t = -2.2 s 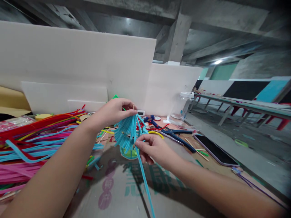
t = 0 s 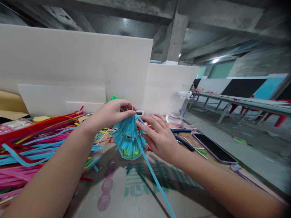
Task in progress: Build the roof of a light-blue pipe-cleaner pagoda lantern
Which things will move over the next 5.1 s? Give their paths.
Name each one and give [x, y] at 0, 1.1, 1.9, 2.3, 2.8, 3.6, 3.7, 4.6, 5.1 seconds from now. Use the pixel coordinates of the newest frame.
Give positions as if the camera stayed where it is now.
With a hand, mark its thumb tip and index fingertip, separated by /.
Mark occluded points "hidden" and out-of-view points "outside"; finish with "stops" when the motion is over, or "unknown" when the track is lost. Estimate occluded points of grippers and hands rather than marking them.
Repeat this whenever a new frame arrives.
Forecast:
light-blue pipe-cleaner pagoda lantern: [130, 137] [132, 137] [130, 134] [130, 134] [131, 134] [131, 134] [131, 134] [130, 133] [127, 132]
long light-blue pipe cleaner: [152, 173] [153, 176] [153, 174] [153, 174] [152, 175] [154, 175] [154, 175] [152, 177] [143, 175]
left hand: [137, 112]/[135, 114] [137, 118]/[136, 113] [135, 114]/[133, 111] [136, 114]/[134, 112] [138, 122]/[137, 110] [138, 128]/[137, 113] [137, 127]/[137, 113] [133, 119]/[136, 110] [129, 119]/[132, 108]
right hand: [144, 133]/[136, 124] [144, 138]/[142, 141] [142, 136]/[143, 139] [136, 140]/[139, 149] [135, 140]/[138, 148] [136, 136]/[139, 139] [137, 134]/[141, 138] [152, 131]/[151, 132] [159, 135]/[155, 130]

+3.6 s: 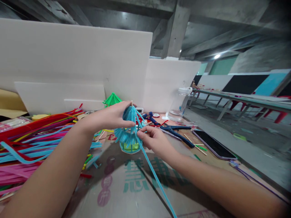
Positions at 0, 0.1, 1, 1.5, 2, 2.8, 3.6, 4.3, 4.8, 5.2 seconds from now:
long light-blue pipe cleaner: [153, 171] [153, 171] [151, 173] [142, 172] [141, 171] [141, 170] [143, 177] [138, 178] [138, 178] [135, 179]
scissors with red and yellow handles: [151, 139] [151, 139] [151, 139] [151, 139] [150, 138] [172, 139] [161, 142] [160, 144] stops
left hand: [137, 124]/[137, 110] [136, 124]/[136, 110] [132, 116]/[135, 107] [128, 115]/[131, 105] [127, 115]/[132, 104] [131, 113]/[135, 107] [135, 114]/[139, 108] stops
right hand: [135, 133]/[138, 136] [136, 131]/[141, 135] [152, 128]/[151, 129] [159, 132]/[155, 127] [154, 140]/[143, 130] [177, 147]/[167, 137] [162, 151]/[157, 145] [166, 151]/[156, 148] [163, 152]/[156, 149] [163, 151]/[155, 148]

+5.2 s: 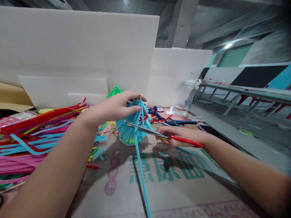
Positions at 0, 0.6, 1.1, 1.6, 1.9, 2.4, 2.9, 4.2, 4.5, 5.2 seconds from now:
long light-blue pipe cleaner: [141, 171] [138, 172] [131, 178] [131, 178] [131, 178] [132, 174] [137, 172] [140, 175] stops
scissors with red and yellow handles: [166, 137] [166, 137] [157, 149] [158, 146] [159, 143] stops
left hand: [141, 107]/[146, 101] [141, 107]/[146, 101] [137, 105]/[140, 99] [136, 99]/[136, 97] [135, 100]/[136, 98] [136, 103]/[136, 99] [135, 105]/[137, 98] [138, 102]/[139, 99] [141, 105]/[145, 102] [141, 104]/[142, 101]
right hand: [170, 145]/[161, 142] [163, 146]/[160, 142] [163, 152]/[155, 149] unknown

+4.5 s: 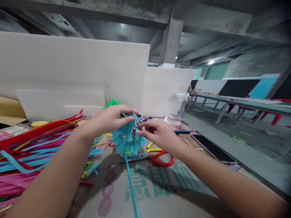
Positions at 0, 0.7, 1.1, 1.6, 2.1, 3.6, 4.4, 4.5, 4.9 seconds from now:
left hand: [136, 118]/[139, 115] [136, 117]/[137, 114] [136, 118]/[138, 114] [135, 118]/[136, 114] [132, 117]/[133, 114] [128, 116]/[131, 112] [130, 115]/[131, 112] [131, 115]/[131, 112] [133, 115]/[134, 112]
right hand: [137, 131]/[137, 129] [149, 116]/[150, 124] [142, 130]/[136, 128] [146, 129]/[149, 134] [150, 128]/[151, 133] [167, 109]/[164, 114] [155, 121]/[153, 126] [150, 119]/[146, 123] [134, 137]/[133, 136]

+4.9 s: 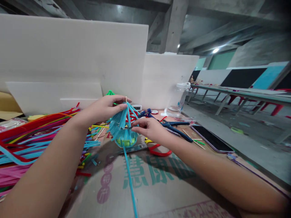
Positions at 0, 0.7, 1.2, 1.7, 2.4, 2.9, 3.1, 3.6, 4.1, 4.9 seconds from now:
light-blue pipe-cleaner pagoda lantern: [124, 126] [132, 126] [133, 125] [132, 125] [130, 126] [133, 130] stops
left hand: [129, 105]/[131, 103] [127, 108]/[129, 103] [126, 106]/[128, 102] [126, 107]/[128, 102] [127, 105]/[129, 102] [126, 95]/[122, 85] [146, 110]/[145, 110] [145, 102]/[146, 104] [147, 105]/[147, 108] [142, 102]/[143, 102]
right hand: [131, 128]/[130, 127] [146, 111]/[145, 113] [145, 132]/[143, 123] [144, 138]/[144, 136] [148, 130]/[147, 135] [154, 104]/[148, 112] [153, 102]/[140, 106] [155, 100]/[145, 90] [156, 92]/[143, 95] [158, 90]/[142, 95]

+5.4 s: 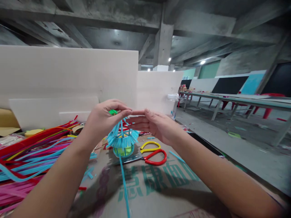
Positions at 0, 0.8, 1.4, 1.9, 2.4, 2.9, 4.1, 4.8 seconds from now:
thin pale-purple stick: hidden [163, 139] [163, 139] [163, 139] [155, 135] [138, 105] hidden hidden
left hand: [131, 111]/[130, 113] [122, 106]/[121, 111] [119, 99]/[122, 105] [141, 122]/[143, 122] [109, 100]/[110, 107] [89, 102]/[93, 107] [91, 102]/[97, 109] [106, 119]/[109, 116]
right hand: [143, 108]/[132, 115] [154, 118]/[151, 121] [143, 136]/[141, 141] [148, 112]/[139, 113] [158, 138]/[160, 138] [142, 109]/[142, 107] [95, 164]/[95, 168] [141, 124]/[141, 126]

